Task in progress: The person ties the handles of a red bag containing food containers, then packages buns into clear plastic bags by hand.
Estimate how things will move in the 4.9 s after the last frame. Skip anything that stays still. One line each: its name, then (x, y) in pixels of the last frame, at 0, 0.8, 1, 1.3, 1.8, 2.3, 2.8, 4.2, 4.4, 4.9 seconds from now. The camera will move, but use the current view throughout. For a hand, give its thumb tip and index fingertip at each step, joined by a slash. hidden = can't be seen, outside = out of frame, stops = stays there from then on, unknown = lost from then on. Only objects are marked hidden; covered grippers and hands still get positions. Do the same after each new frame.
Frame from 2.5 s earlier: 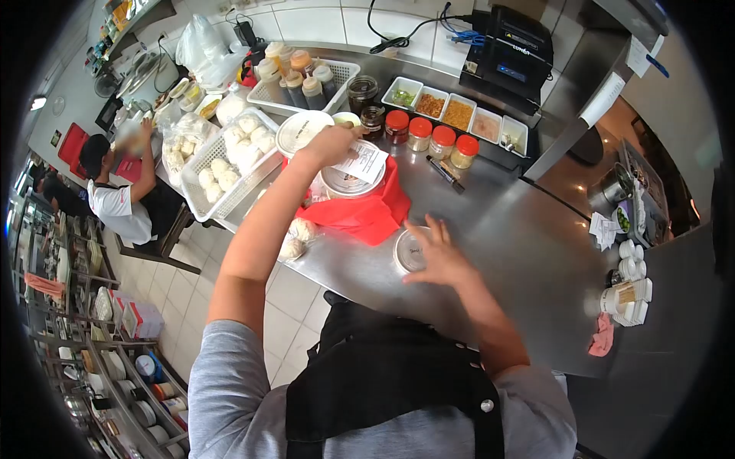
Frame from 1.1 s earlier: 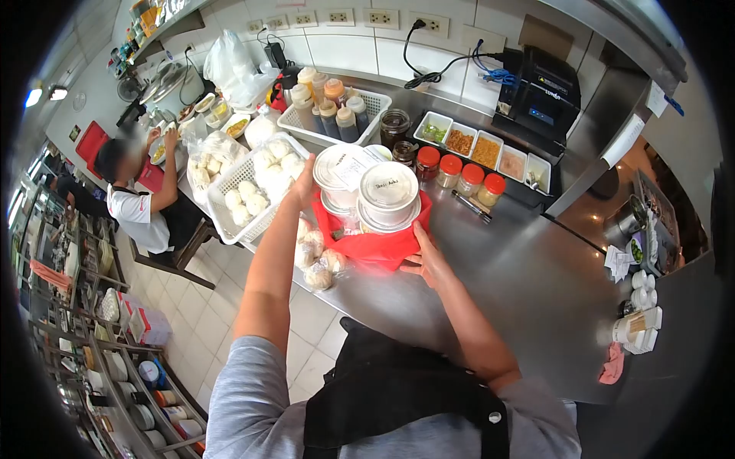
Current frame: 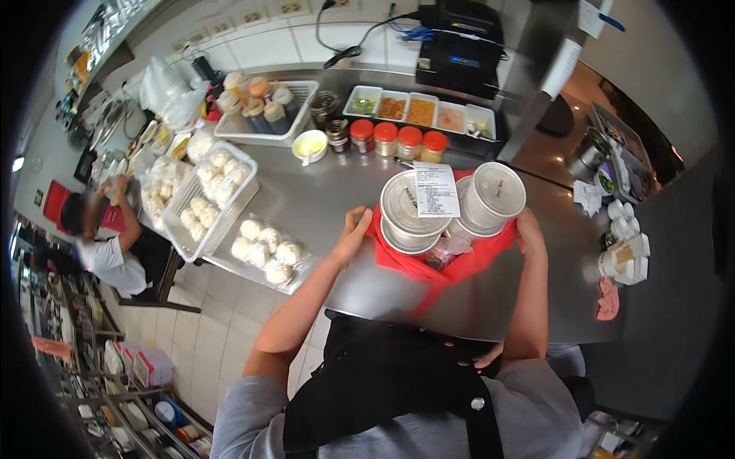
red carrier bag: (446, 252) (463, 233) (472, 222) (477, 207) (476, 193) (464, 213) (490, 219) (511, 214) (526, 211) (589, 175)
small white lidded food container: (496, 193) (522, 194) (535, 193) (533, 188) (531, 176) (520, 192) (522, 190) hidden hidden hidden
printed paper receipt: (436, 190) (469, 186) (483, 185) (483, 192) (480, 183) (471, 193) (475, 192) hidden hidden hidden
chrome service bell: (608, 240) (608, 240) (608, 240) (608, 239) (593, 238) (576, 236) stops
left hand: (373, 214)/(369, 210) (392, 155)/(394, 158) (432, 176)/(419, 150) (437, 195)/(417, 158) (439, 174)/(422, 150) (429, 184)/(416, 155) (439, 215)/(433, 182) (626, 136)/(627, 118) (590, 136)/(588, 65) (412, 265)/(421, 238)
right hand: (515, 197)/(503, 198) (551, 189)/(546, 184) (561, 211)/(562, 212) (589, 221)/(605, 230) (596, 227)/(603, 240) (540, 205)/(531, 209) (573, 178)/(572, 180) (537, 160)/(534, 139) (580, 141)/(579, 135) (618, 108)/(617, 108)

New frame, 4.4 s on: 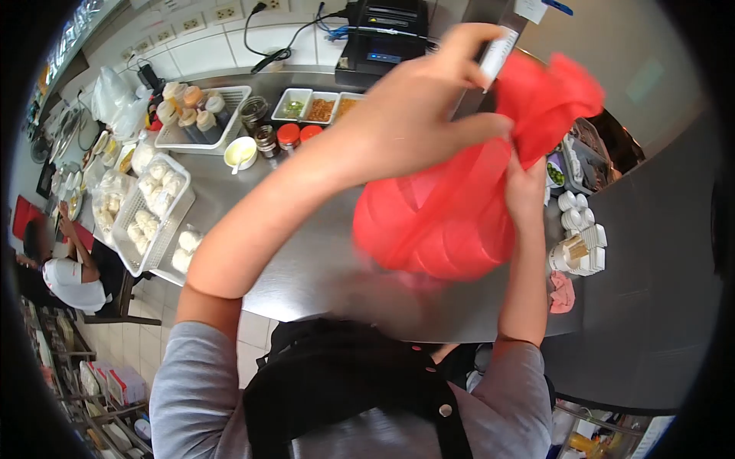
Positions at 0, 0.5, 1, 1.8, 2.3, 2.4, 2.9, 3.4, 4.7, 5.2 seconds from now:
red carrier bag: (448, 212) (531, 169) (517, 136) (502, 140) stops
left hand: (496, 129)/(495, 41) (318, 275)/(328, 247) (301, 248)/(302, 232) (254, 298)/(256, 281) (141, 331)/(140, 317) (126, 331)/(126, 319) (106, 293)/(105, 282) (100, 219)/(104, 208) (88, 221)/(108, 213) (94, 220)/(111, 215)
right hand: (503, 134)/(505, 127) (564, 97)/(563, 97) (529, 68)/(533, 69) (487, 176)/(508, 168) (185, 241)/(179, 235) (162, 244)/(158, 236) (131, 277)/(127, 260) (113, 249)/(115, 238) (100, 217)/(104, 207) (93, 220)/(90, 211)

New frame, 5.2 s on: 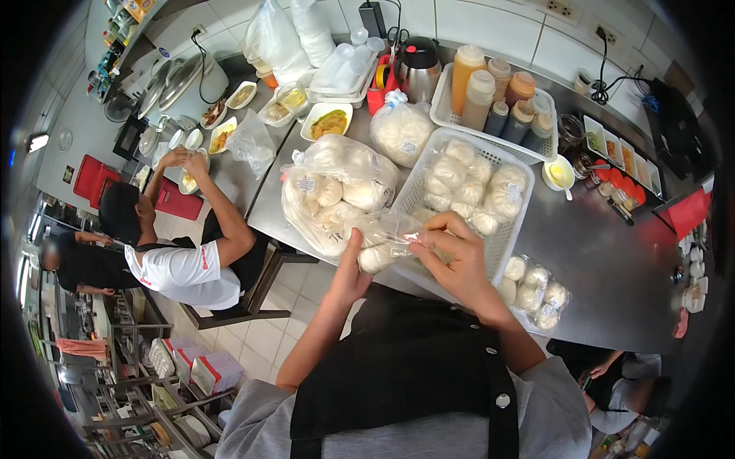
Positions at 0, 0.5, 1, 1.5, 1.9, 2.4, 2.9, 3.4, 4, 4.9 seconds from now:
clear plastic pack of two buns: (381, 242) (381, 249) (373, 243) (394, 243) (398, 247) (399, 243) (409, 235) (405, 241) (411, 245) (414, 240)
left hand: (352, 229)/(378, 219) (348, 233)/(387, 228) (338, 228)/(378, 227) (371, 227)/(396, 229) (373, 226)/(403, 232) (380, 227)/(401, 235) (394, 237)/(400, 216) (377, 218)/(401, 211) (376, 209)/(413, 211) (386, 211)/(395, 195)
right hand: (420, 246)/(415, 227) (429, 261)/(432, 244) (454, 244)/(454, 227) (446, 237)/(433, 227) (444, 250)/(421, 241) (421, 259)/(417, 254) (416, 259)/(419, 266) (417, 259)/(425, 260) (425, 248)/(425, 265) (427, 232)/(424, 223)

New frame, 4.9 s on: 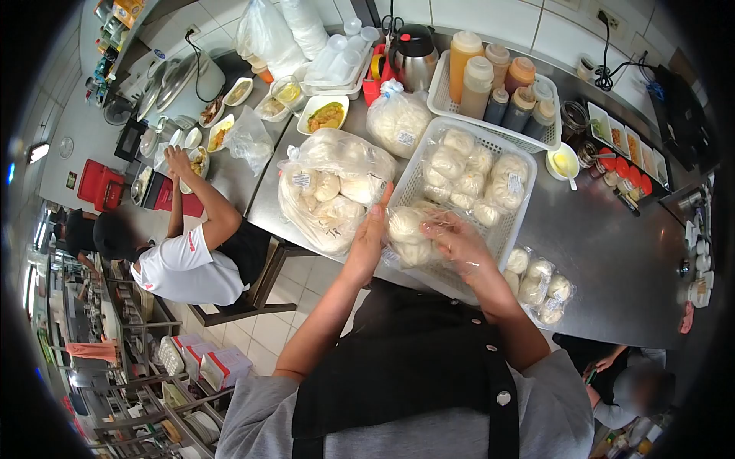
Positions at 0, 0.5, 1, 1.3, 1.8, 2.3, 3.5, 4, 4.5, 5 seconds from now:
clear plastic pack of two buns: (410, 235) (413, 234) (415, 235) (412, 235) (416, 241) (417, 229) (415, 220) (404, 227) (384, 219) (418, 226)
left hand: (379, 207)/(390, 189) (371, 204)/(387, 192) (384, 215)/(403, 220) (375, 207)/(401, 209) (381, 214)/(404, 228) (378, 207)/(400, 212) (402, 217)/(407, 204) (407, 225)/(405, 200) (389, 206)/(386, 189) (397, 221)/(403, 188)
right hand: (423, 228)/(421, 217) (425, 228)/(427, 213) (429, 224)/(428, 209) (427, 229)/(426, 212) (428, 230)/(429, 209) (427, 230)/(432, 206) (422, 233)/(440, 193) (420, 230)/(430, 207) (421, 211)/(424, 187) (422, 203)/(427, 197)

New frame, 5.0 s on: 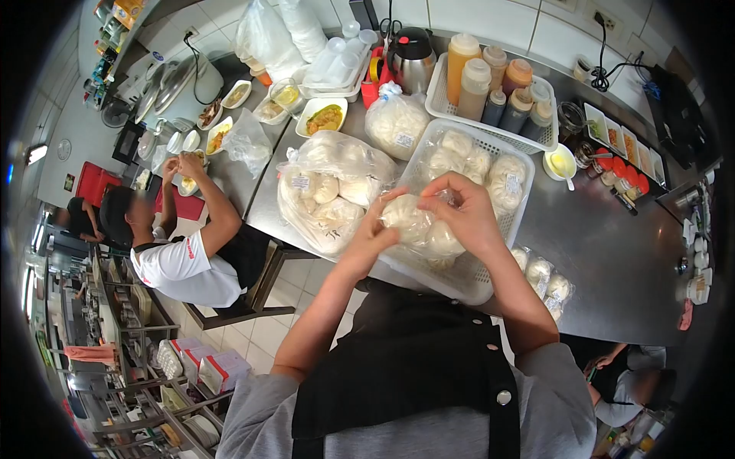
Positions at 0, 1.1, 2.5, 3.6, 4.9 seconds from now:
clear plastic pack of two buns: (418, 226) (400, 219) (414, 219) (410, 228) (425, 212)
left hand: (397, 222)/(403, 189) (361, 188)/(371, 183) (395, 199)/(413, 200) (376, 196)/(396, 214) (418, 228)/(419, 193)
right hand: (421, 204)/(427, 198) (428, 222)/(424, 198) (422, 191)/(419, 181) (415, 201)/(420, 200) (435, 218)/(436, 194)

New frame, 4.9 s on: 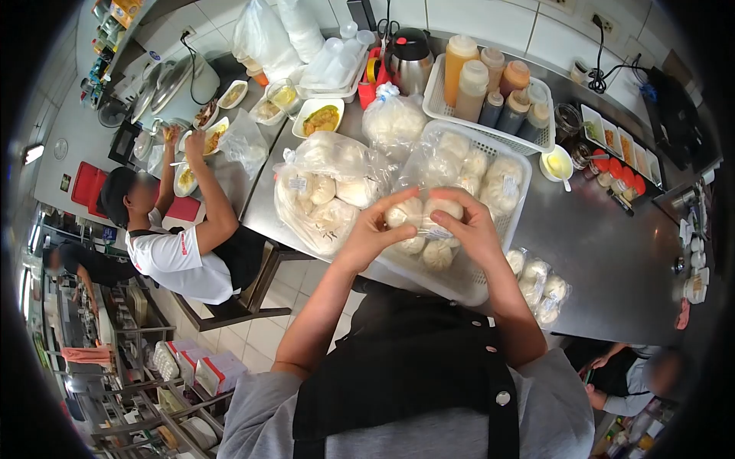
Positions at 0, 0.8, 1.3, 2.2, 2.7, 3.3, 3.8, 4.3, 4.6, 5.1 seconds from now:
clear plastic pack of two buns: (423, 213) (432, 210) (465, 244) (455, 267) stops
clear plastic pack of two buns: (357, 190) (357, 190) (357, 190) (325, 191) (305, 190) (371, 217) (385, 232) (371, 238) (352, 235) (362, 241)
left hand: (416, 230)/(417, 195) (411, 214)/(401, 177) (435, 273)/(426, 248) (354, 257)/(355, 244) (337, 263)/(338, 254) (369, 227)/(331, 194) (382, 249)/(353, 200) (337, 221)/(378, 212) (326, 221)/(358, 215) (338, 223)/(369, 216)
right hand: (433, 219)/(434, 196) (450, 232)/(466, 189) (478, 243)/(476, 222) (331, 208)/(318, 194) (315, 212)/(305, 180) (397, 236)/(396, 202) (415, 199)/(412, 190) (398, 224)/(396, 207) (451, 209)/(447, 199) (423, 221)/(422, 195)

